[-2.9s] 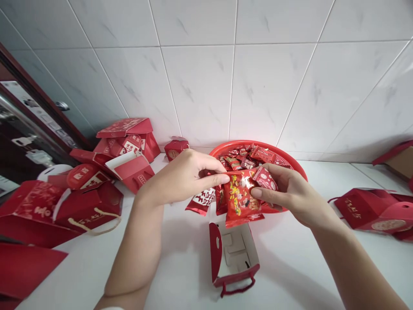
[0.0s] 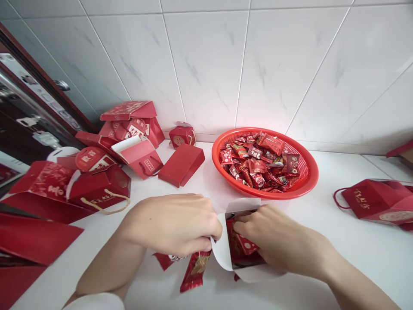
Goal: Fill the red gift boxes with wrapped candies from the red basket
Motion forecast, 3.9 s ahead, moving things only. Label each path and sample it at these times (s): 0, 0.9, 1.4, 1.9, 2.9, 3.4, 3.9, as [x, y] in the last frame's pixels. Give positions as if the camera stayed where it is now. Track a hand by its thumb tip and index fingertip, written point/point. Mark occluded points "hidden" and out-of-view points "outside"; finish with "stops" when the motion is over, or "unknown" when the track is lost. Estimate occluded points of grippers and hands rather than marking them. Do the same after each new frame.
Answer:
red gift box with cord handles: [245, 244] [251, 244] [252, 244] [252, 245] [249, 252] [229, 250] [227, 245]
large orange-red candy packet: [240, 243] [248, 246] [248, 246] [248, 246] [248, 246] hidden hidden
small red candy with white dots: [248, 245] [246, 211] [257, 258] stops
red and white candy packet: [169, 259] [174, 260] [173, 259] [177, 257] [253, 237] [247, 239] [242, 241]
long red and gold candy packet: [196, 270] [202, 271] [202, 268] [205, 267] [279, 171] [265, 202] [239, 212]
left hand: [203, 243]/[194, 252] [211, 243]/[202, 256] [211, 239]/[201, 253] [216, 237]/[207, 252] [268, 225]/[268, 233] [218, 234]/[226, 238] [214, 219]/[217, 220]
right hand: [258, 241]/[253, 248] [249, 219]/[243, 225] [252, 225]/[254, 237] [254, 234]/[253, 243] [282, 190]/[282, 175] [266, 211]/[257, 201] [243, 221]/[237, 217]

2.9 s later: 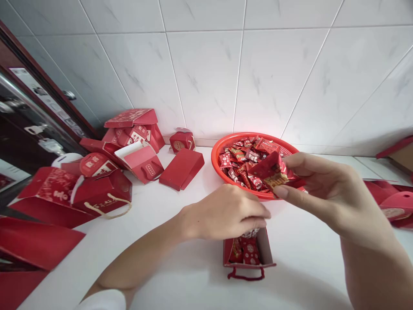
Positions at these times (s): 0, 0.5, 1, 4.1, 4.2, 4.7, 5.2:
red gift box with cord handles: [248, 248] [229, 248] [227, 242] [252, 231] stops
red and white candy packet: [250, 232] [245, 235] [240, 237] [240, 237] [240, 237] [240, 237] hidden
long red and gold candy packet: [272, 171] [260, 200] [237, 210] [246, 219] stops
left hand: [264, 223]/[265, 230] [218, 234]/[226, 237] [214, 218]/[217, 220] [245, 235]/[254, 212] [243, 235]/[252, 215] [243, 237]/[224, 219] [238, 222]/[223, 221]
right hand: [274, 188]/[274, 175] [262, 208]/[253, 199] [241, 218]/[235, 215] [267, 223]/[253, 206] [268, 223]/[254, 209] [267, 226]/[271, 223] [276, 235]/[268, 215]

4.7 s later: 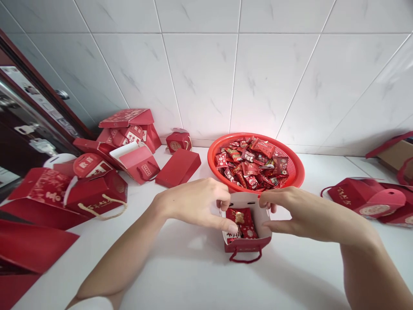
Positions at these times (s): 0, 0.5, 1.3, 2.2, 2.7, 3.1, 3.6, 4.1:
left hand: [238, 235]/[220, 217] [234, 221]/[219, 219] [240, 234]/[226, 235] [250, 234]/[253, 218] [251, 233]/[249, 226] [251, 234]/[248, 231] [242, 227]/[248, 220] [236, 212]/[243, 220]
right hand: [261, 223]/[266, 220] [270, 232]/[263, 213] [268, 228]/[259, 208] [272, 229]/[265, 234] [273, 232]/[258, 232] [271, 233]/[259, 235] [266, 231]/[252, 216] [256, 225]/[252, 220]

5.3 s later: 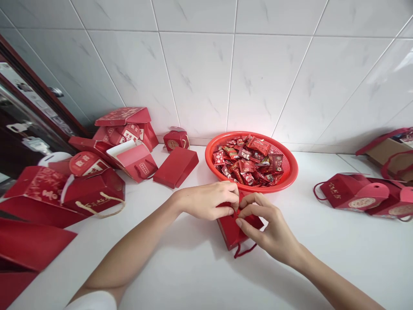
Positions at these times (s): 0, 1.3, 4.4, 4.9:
red gift box with cord handles: [239, 223] [237, 220] [368, 198] [368, 198]
red gift box with oval window: [176, 167] [176, 167] [176, 172] [208, 208]
left hand: [233, 211]/[231, 220] [235, 211]/[222, 205] [171, 150]/[173, 169] [214, 171]/[212, 188]
right hand: [238, 218]/[237, 224] [243, 219]/[240, 221] [254, 198]/[252, 185] [213, 216]/[208, 190]

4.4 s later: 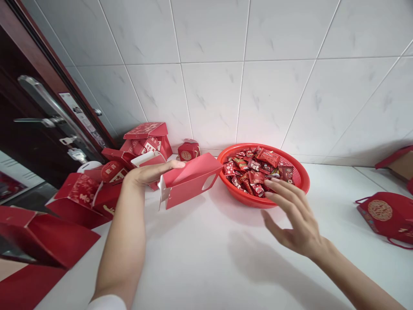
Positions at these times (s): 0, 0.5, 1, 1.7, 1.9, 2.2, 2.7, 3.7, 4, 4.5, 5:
red gift box with oval window: [190, 181] [219, 217] [236, 212] [244, 220] [244, 219] [250, 224] [255, 228] [258, 231] stops
bunch of small red patterned candies: hidden hidden hidden hidden hidden hidden hidden hidden [244, 151] [253, 159] [257, 168]
left hand: [189, 162]/[188, 179] [227, 181]/[224, 198] [236, 189]/[234, 186] [232, 188]/[228, 194] [234, 192]/[233, 198] [226, 199]/[239, 197] [239, 201]/[248, 210] [241, 153]/[243, 154] [248, 152]/[244, 150] [248, 158]/[256, 155] [251, 161]/[259, 155]
right hand: [265, 209]/[263, 196] [226, 225]/[222, 200] [250, 215]/[242, 191] [246, 196]/[258, 199] [254, 200]/[257, 200] [269, 209]/[252, 187] [278, 179]/[271, 175] [263, 180]/[261, 178] [265, 177]/[262, 177] [264, 158]/[260, 163] [261, 168]/[261, 163]

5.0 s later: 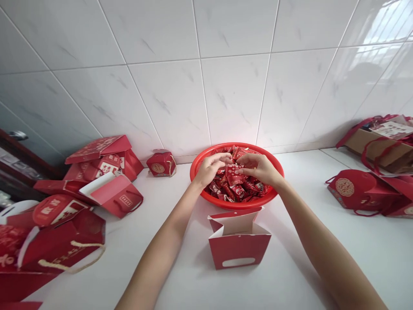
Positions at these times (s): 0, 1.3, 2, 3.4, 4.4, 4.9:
bunch of small red patterned candies: [232, 171] [207, 161] [218, 163] [219, 163] stops
dark red candy with gold lettering: hidden hidden hidden [259, 161] [245, 149] [237, 156]
left hand: [225, 164]/[233, 156] [205, 148]/[204, 153] [219, 152]/[215, 157] [226, 155]/[218, 166] [225, 155]/[219, 164] [227, 156]/[222, 165]
right hand: [235, 171]/[236, 165] [222, 153]/[226, 156] [232, 145]/[233, 149] [258, 168]/[255, 161] [251, 155]/[257, 154] [242, 161]/[245, 160]

